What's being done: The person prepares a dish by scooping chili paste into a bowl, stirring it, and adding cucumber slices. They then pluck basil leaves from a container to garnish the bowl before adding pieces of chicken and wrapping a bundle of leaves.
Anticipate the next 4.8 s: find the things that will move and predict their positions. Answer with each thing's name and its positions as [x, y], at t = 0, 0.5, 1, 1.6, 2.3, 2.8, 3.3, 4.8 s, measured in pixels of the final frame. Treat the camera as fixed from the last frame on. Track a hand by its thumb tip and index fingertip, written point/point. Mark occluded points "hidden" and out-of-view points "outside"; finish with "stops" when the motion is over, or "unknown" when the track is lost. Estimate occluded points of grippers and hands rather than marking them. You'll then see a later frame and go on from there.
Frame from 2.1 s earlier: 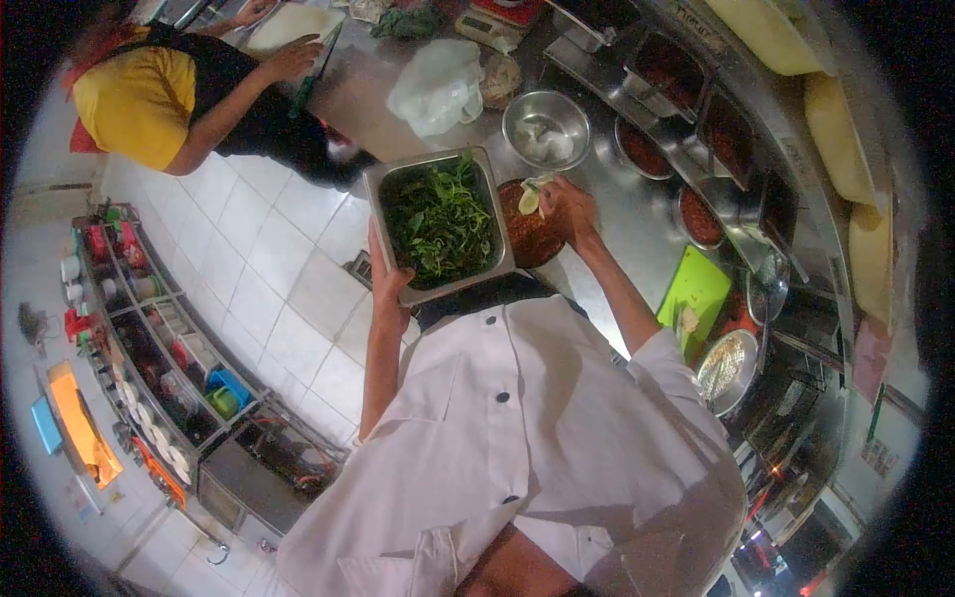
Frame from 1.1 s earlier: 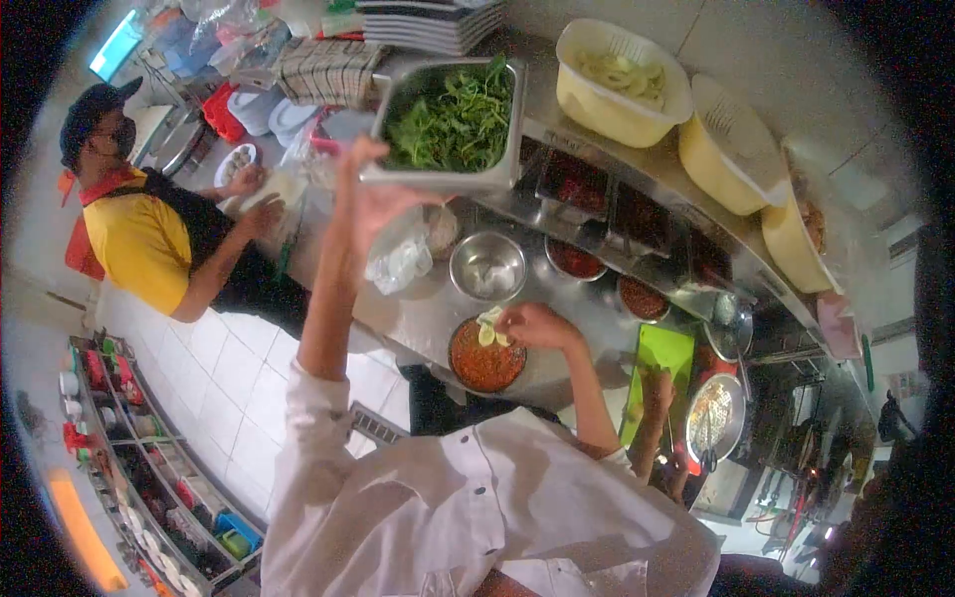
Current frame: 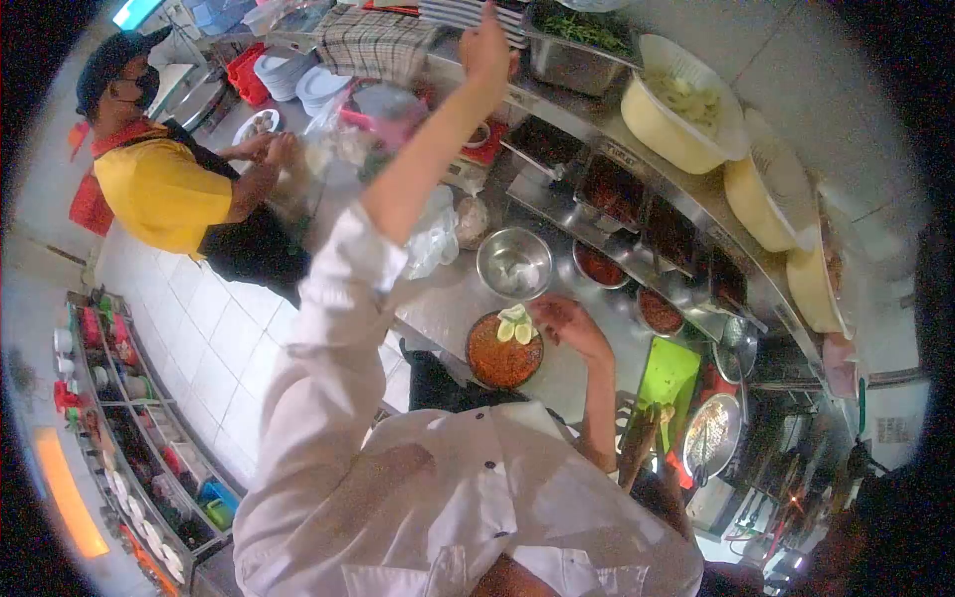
small white plastic cup: [476, 134] [476, 134] [477, 135] [447, 193] [437, 313] [442, 305] [435, 299] [436, 300]
small metal tongs: hidden hidden hidden [533, 158] [439, 319] [443, 317] [434, 322] [514, 373]
piece of cooked chicken: hidden hidden hidden [444, 197] [432, 314] [438, 304] [426, 295] [508, 346]
left hand: [491, 11]/[493, 38] [413, 191]/[412, 191] [464, 130]/[459, 130] [429, 175]/[435, 183] [424, 309]/[424, 301] [424, 304]/[425, 295] [424, 295]/[425, 286] [506, 354]/[503, 347]
right hand: [536, 307]/[533, 306] [526, 251]/[528, 243] [553, 142]/[559, 134] [532, 177]/[540, 176] [442, 330]/[451, 329] [443, 324]/[453, 322] [438, 333]/[446, 330] [520, 388]/[526, 383]

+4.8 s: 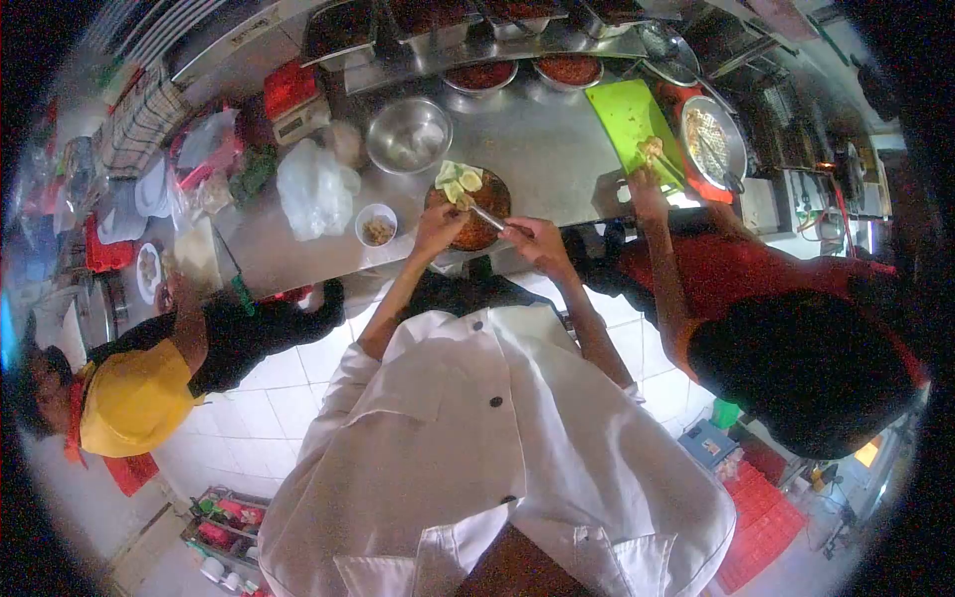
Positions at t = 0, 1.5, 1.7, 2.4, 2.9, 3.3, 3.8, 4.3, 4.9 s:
small metal tongs: [489, 219] [497, 212] [507, 208] [495, 217] [500, 208] [496, 209] [497, 217] stops
piece of cooked chicken: [464, 203] [447, 203] [436, 202] [459, 212] [462, 211] [463, 213] [465, 215] [451, 214] [457, 214]
left hand: [468, 211]/[462, 208] [441, 198]/[443, 202] [437, 198]/[436, 200] [461, 213]/[452, 208] [456, 217]/[449, 210] [461, 218]/[451, 206] [467, 222]/[458, 207] [453, 216]/[442, 210] [458, 210]/[448, 208]
right hand: [505, 226]/[507, 219] [514, 219]/[515, 210] [520, 216]/[522, 209] [510, 223]/[514, 218] [515, 210]/[513, 211] [510, 212]/[507, 219] [505, 208]/[502, 221] [508, 215]/[514, 212] [506, 221]/[517, 211]

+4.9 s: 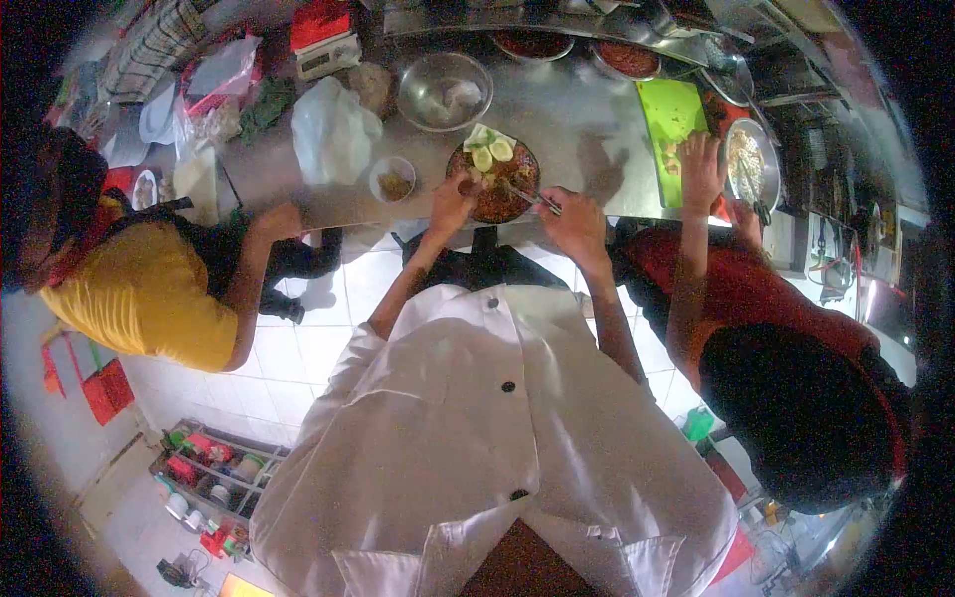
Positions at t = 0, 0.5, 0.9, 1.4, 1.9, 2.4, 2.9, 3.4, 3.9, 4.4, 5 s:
small metal tongs: [533, 199] [531, 186] [537, 183] [512, 195] [528, 184] [533, 187] [531, 188] [536, 183] [518, 199] [523, 207] [544, 201]
piece of cooked chicken: [482, 182] [483, 179] [475, 181] [486, 186] [486, 183] [488, 180] [489, 182] [488, 181] [493, 185] [496, 190] [501, 191]
left hand: [484, 179]/[473, 174] [483, 181]/[475, 178] [480, 185]/[473, 178] [490, 192]/[482, 184] [483, 185]/[476, 183] [487, 181]/[483, 177] [487, 184]/[481, 180] [480, 179]/[478, 177] [494, 181]/[492, 179] [500, 188]/[492, 186] [496, 200]/[498, 190]

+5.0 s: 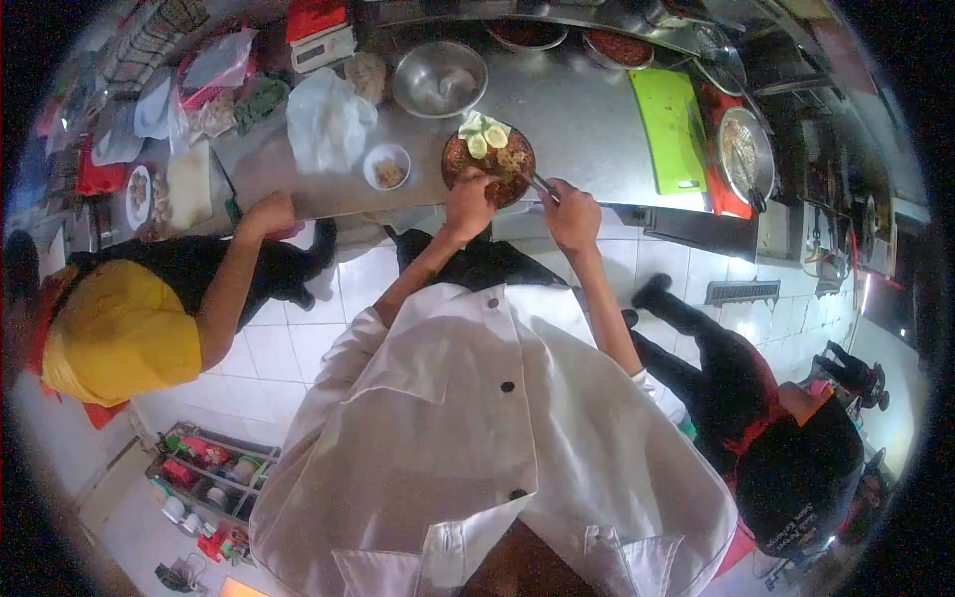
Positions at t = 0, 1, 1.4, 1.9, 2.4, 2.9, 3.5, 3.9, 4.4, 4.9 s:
small metal tongs: [540, 185] [444, 179] [386, 167] [401, 173] [499, 179] [510, 191] [516, 202] [491, 194] [513, 201] [495, 198]
piece of cooked chicken: [388, 173] [388, 173] [379, 174] [374, 168] [475, 159] [466, 165] [458, 164] [469, 166] [462, 164] [474, 172]
left hand: [492, 186]/[493, 176] [377, 172]/[371, 165] [368, 178]/[358, 167] [379, 167]/[380, 159] [482, 164]/[478, 156] [465, 163]/[463, 156] [460, 163]/[458, 155] [469, 166]/[470, 159] [463, 158]/[462, 150] [479, 172]/[475, 161]
right hand: [545, 190]/[549, 182] [456, 184]/[462, 172] [397, 168]/[405, 160] [423, 181]/[425, 176] [514, 189]/[519, 186] [517, 194]/[521, 192] [521, 205]/[528, 199] [496, 198]/[502, 190] [524, 209]/[530, 205] [502, 201]/[505, 193]

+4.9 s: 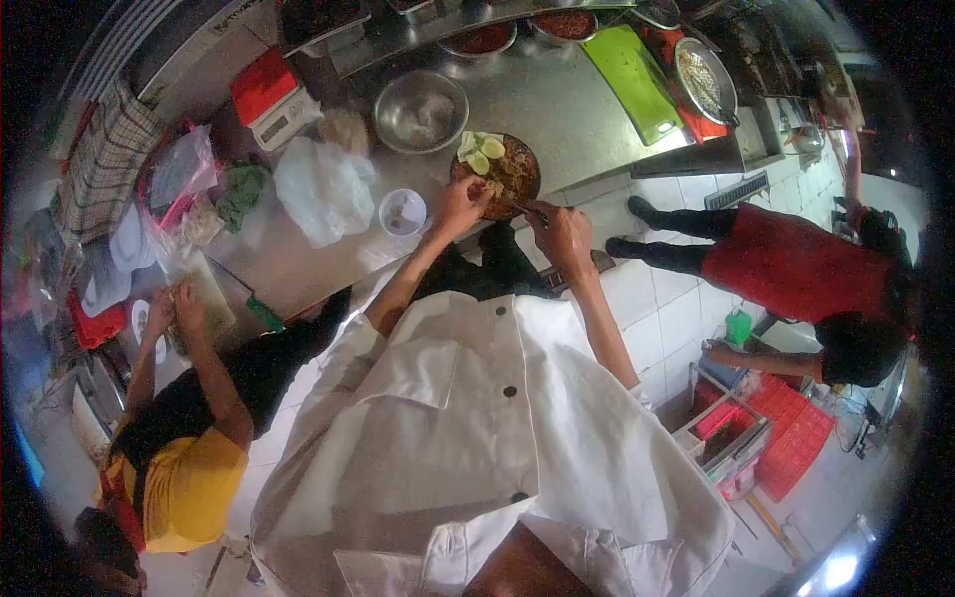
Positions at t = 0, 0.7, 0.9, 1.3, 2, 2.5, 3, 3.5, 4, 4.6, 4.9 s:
piece of cooked chicken: [489, 190] [483, 188] [486, 188] [467, 183] [478, 194] [481, 187] [473, 189] [466, 184] [484, 195] stops
left hand: [495, 188]/[484, 178] [482, 185]/[472, 176] [484, 187]/[475, 177] [467, 181]/[460, 178] [477, 193]/[475, 187] [476, 188]/[472, 183] [473, 186]/[469, 182] [469, 182]/[466, 177] [487, 196]/[483, 189] [488, 192]/[484, 185] [483, 188]/[482, 182]

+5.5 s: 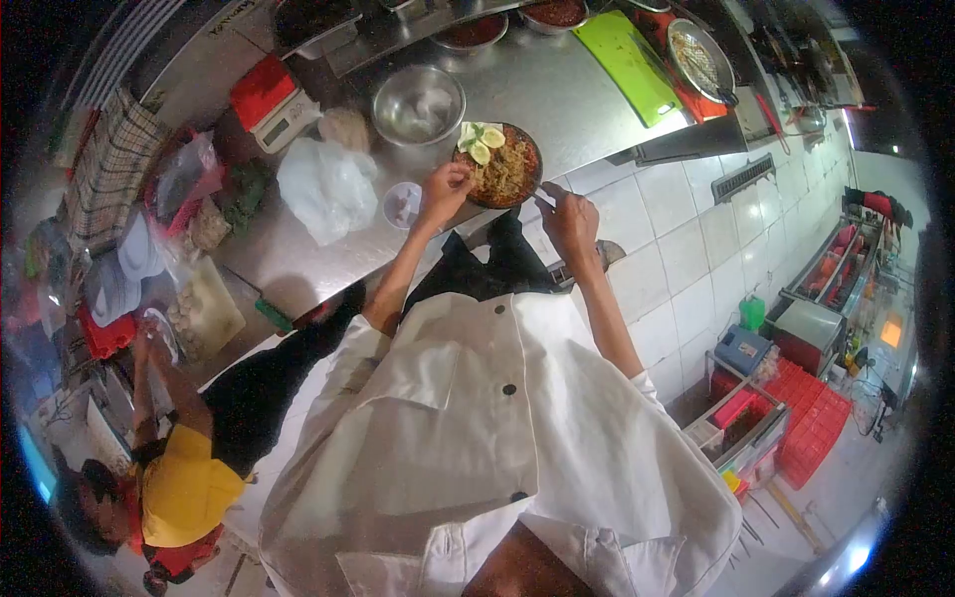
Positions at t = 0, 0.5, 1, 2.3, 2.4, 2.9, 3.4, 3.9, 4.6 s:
small metal tongs: [543, 194] [510, 183] [505, 186] [513, 189] [511, 186] [518, 180] [406, 209] [413, 206] [533, 173]
piece of cooked chicken: [469, 176] [472, 175] [468, 173] [470, 170] [475, 172] [491, 175] stops
left hand: [473, 176]/[467, 164] [469, 178]/[469, 169] [469, 176]/[466, 167] [468, 165]/[466, 163] [470, 169]/[469, 166] [454, 174]/[460, 165] [379, 200]/[382, 195] [389, 213]/[387, 205] [409, 209]/[404, 204]
right hand: [540, 196]/[544, 185] [528, 193]/[531, 187] [525, 191]/[528, 186] [533, 195]/[533, 187] [528, 192]/[530, 186] [524, 187]/[526, 180] [417, 218]/[422, 208] [424, 213]/[430, 208] [532, 173]/[534, 164]

